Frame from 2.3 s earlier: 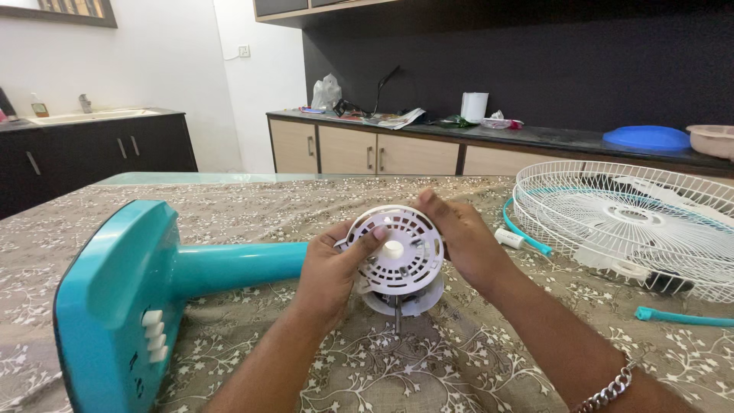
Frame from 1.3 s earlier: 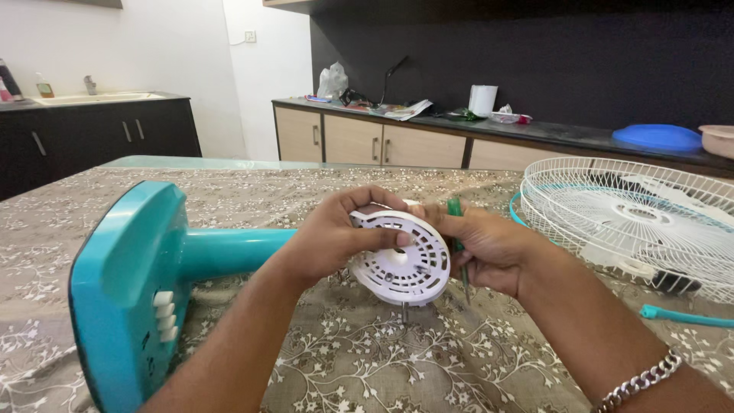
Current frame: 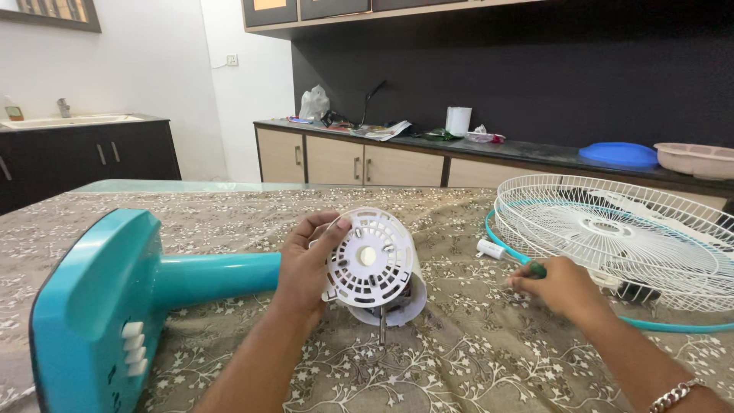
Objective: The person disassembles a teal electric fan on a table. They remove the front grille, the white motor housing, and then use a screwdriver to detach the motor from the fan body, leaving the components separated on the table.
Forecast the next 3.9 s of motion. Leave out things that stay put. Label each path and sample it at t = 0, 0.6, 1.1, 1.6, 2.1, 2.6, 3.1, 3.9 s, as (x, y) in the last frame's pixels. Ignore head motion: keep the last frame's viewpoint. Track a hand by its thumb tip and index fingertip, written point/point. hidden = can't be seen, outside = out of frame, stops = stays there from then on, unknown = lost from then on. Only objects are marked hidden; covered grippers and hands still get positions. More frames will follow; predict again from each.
white round slotted motor cover: (368, 257) (379, 242) (424, 245) (485, 238) (589, 225) (611, 251) (634, 265) (634, 265)
green-handled screwdriver: (534, 272) (499, 262) (489, 313) (543, 278) (644, 271) (645, 241) (642, 217) (516, 285)
left hand: (343, 224)/(338, 218) (344, 214)/(346, 204) (404, 254)/(405, 241) (368, 273)/(362, 240) (363, 283)/(354, 249) (369, 311)/(354, 248) (358, 326)/(356, 248) (297, 250)/(311, 279)
right hand: (510, 284)/(519, 281) (475, 250)/(456, 266) (484, 250)/(458, 268) (511, 249)/(508, 260) (626, 239)/(618, 246) (613, 259)/(625, 250) (603, 216)/(601, 228) (499, 297)/(499, 282)

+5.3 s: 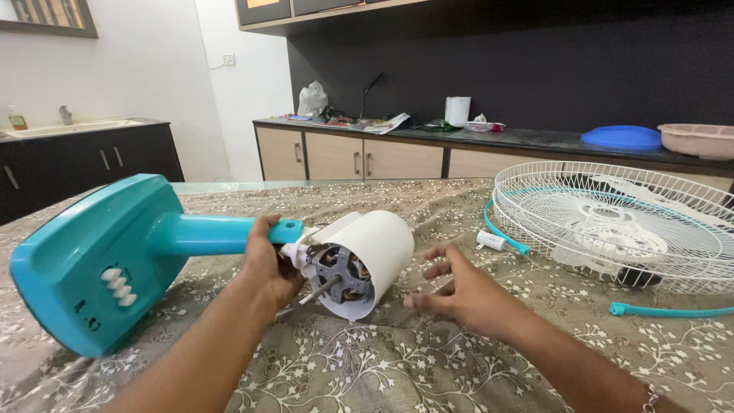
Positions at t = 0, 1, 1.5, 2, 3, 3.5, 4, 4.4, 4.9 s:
white cylindrical motor housing: (369, 255) (371, 252) (367, 255) (366, 247) (363, 233) (357, 242) (354, 267) (370, 281) (365, 301)
teal fan base and stand: (132, 252) (138, 244) (138, 244) (138, 244) (119, 252) (131, 251) (112, 242) (114, 258) (103, 231)
metal fan motor with shaft: (342, 275) (331, 272) (330, 275) (323, 263) (326, 272) (316, 268) (303, 273) (326, 277) (321, 301)
left hand: (276, 216)/(297, 227) (388, 289)/(384, 294) (388, 296)/(353, 279) (387, 275)/(353, 269) (328, 233)/(320, 263) (216, 216)/(260, 227) (210, 206)/(247, 207) (218, 219)/(247, 222) (219, 211)/(243, 214)
right hand: (405, 300)/(429, 257) (406, 288)/(409, 284) (404, 285)/(408, 282) (401, 275)/(401, 273) (409, 231)/(400, 211) (409, 243)/(405, 218) (400, 296)/(407, 209) (415, 328)/(375, 208) (410, 341)/(359, 247)

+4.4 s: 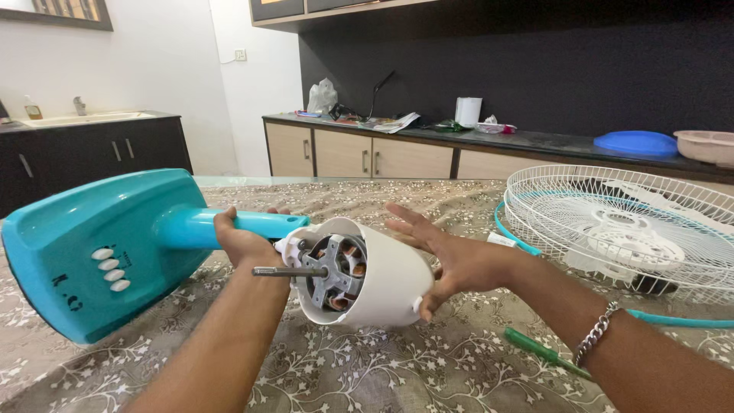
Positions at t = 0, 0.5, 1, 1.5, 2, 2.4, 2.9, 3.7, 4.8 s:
white cylindrical motor housing: (381, 275) (376, 295) (375, 292) (373, 295) (369, 286) (360, 289) (366, 284) (365, 232) (382, 248)
teal fan base and stand: (126, 247) (117, 219) (111, 217) (114, 204) (104, 230) (95, 200) (91, 219) (106, 247) (112, 251)
metal fan motor with shaft: (335, 272) (329, 295) (336, 292) (335, 311) (332, 294) (324, 315) (324, 302) (305, 245) (325, 251)
left hand: (229, 210)/(258, 215) (230, 203)/(254, 207) (225, 198)/(248, 202) (232, 198)/(250, 199) (208, 205)/(229, 204) (215, 196)/(237, 197) (204, 201)/(232, 202) (191, 193)/(231, 182) (194, 199)/(224, 189)
right hand: (424, 324)/(386, 204) (419, 338)/(369, 242) (406, 338)/(369, 241) (417, 327)/(358, 248) (404, 329)/(365, 241) (404, 320)/(365, 243) (401, 323)/(378, 232) (394, 257)/(393, 223) (417, 287)/(416, 199)

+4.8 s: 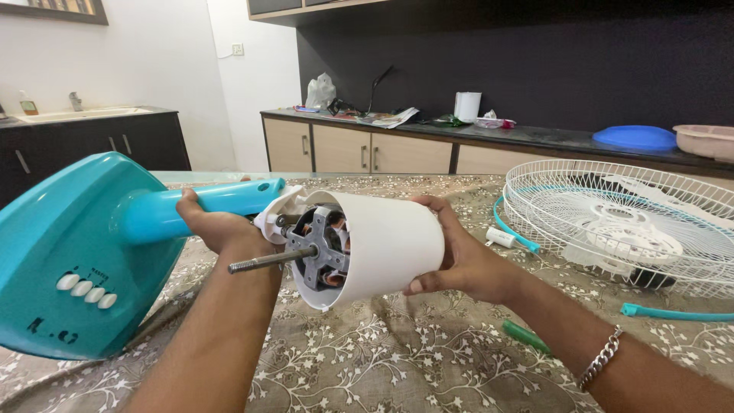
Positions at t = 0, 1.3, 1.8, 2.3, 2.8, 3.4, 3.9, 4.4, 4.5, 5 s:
green-handled screwdriver: (529, 337) (529, 337) (529, 337) (529, 337) (529, 337) (529, 337) (555, 328) (534, 246) (521, 250) (436, 219)
white cylindrical motor housing: (378, 245) (563, 189) (578, 166) (675, 149) (725, 186) outside stops
teal fan base and stand: (101, 247) (145, 235) (135, 254) (141, 257) (142, 253) (141, 258) (141, 258) (141, 258) (147, 255) (137, 262)
metal fan motor with shaft: (321, 248) (384, 259) (385, 264) (387, 265) (385, 261) (385, 261) (385, 261) (385, 254) (384, 253) (381, 233)
left hand: (186, 194)/(217, 184) (243, 200)/(265, 204) (249, 209)/(253, 225) (293, 221)/(285, 233) (301, 221)/(303, 226) (314, 240)/(310, 252) (353, 285)/(360, 251) (371, 289)/(387, 283) (374, 275)/(390, 270) (366, 235)/(374, 228)
right hand: (415, 284)/(414, 195) (559, 242)/(571, 164) (588, 207)/(617, 152) (675, 175)/(693, 172) (698, 191)/(704, 204) (624, 191)/(660, 193) (519, 328)/(527, 322) (513, 252)/(507, 256) (488, 270)/(504, 272) (389, 293)/(422, 208)

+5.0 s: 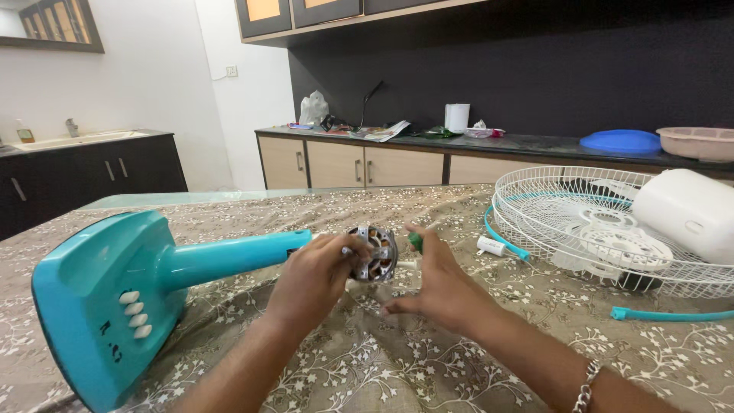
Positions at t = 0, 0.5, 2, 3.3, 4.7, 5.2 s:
green-handled screwdriver: (416, 242) (424, 248) (425, 268) (479, 281) (513, 305) (513, 305)
teal fan base and stand: (132, 296) (125, 301) (149, 272) (168, 261) (125, 256) (117, 265)
metal fan motor with shaft: (372, 254) (397, 267) (399, 281) (385, 299) (383, 291) (380, 304)
left hand: (355, 258)/(363, 251) (391, 271)/(397, 249) (265, 285)/(297, 240) (350, 263)/(346, 300) (414, 296)/(384, 239) (399, 332)/(381, 254)
right hand: (381, 313)/(410, 228) (377, 307)/(414, 232) (383, 323)/(414, 250) (469, 286)/(471, 277) (435, 277)/(432, 283) (413, 315)/(414, 303)

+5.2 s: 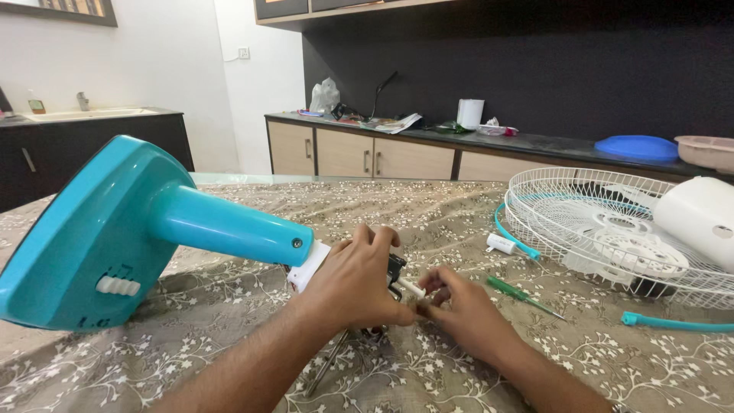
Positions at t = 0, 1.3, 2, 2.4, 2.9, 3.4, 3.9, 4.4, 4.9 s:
left hand: (403, 321)/(388, 242) (407, 324)/(387, 255) (411, 325)/(386, 258) (404, 325)/(389, 257) (406, 324)/(391, 252) (408, 321)/(392, 261) stops
right hand: (417, 306)/(419, 294) (409, 300)/(417, 275) (414, 302)/(422, 278) (410, 300)/(421, 273) (414, 305)/(415, 289) (411, 301)/(421, 290) (411, 302)/(420, 295) (417, 301)/(421, 294) (415, 302)/(424, 299)

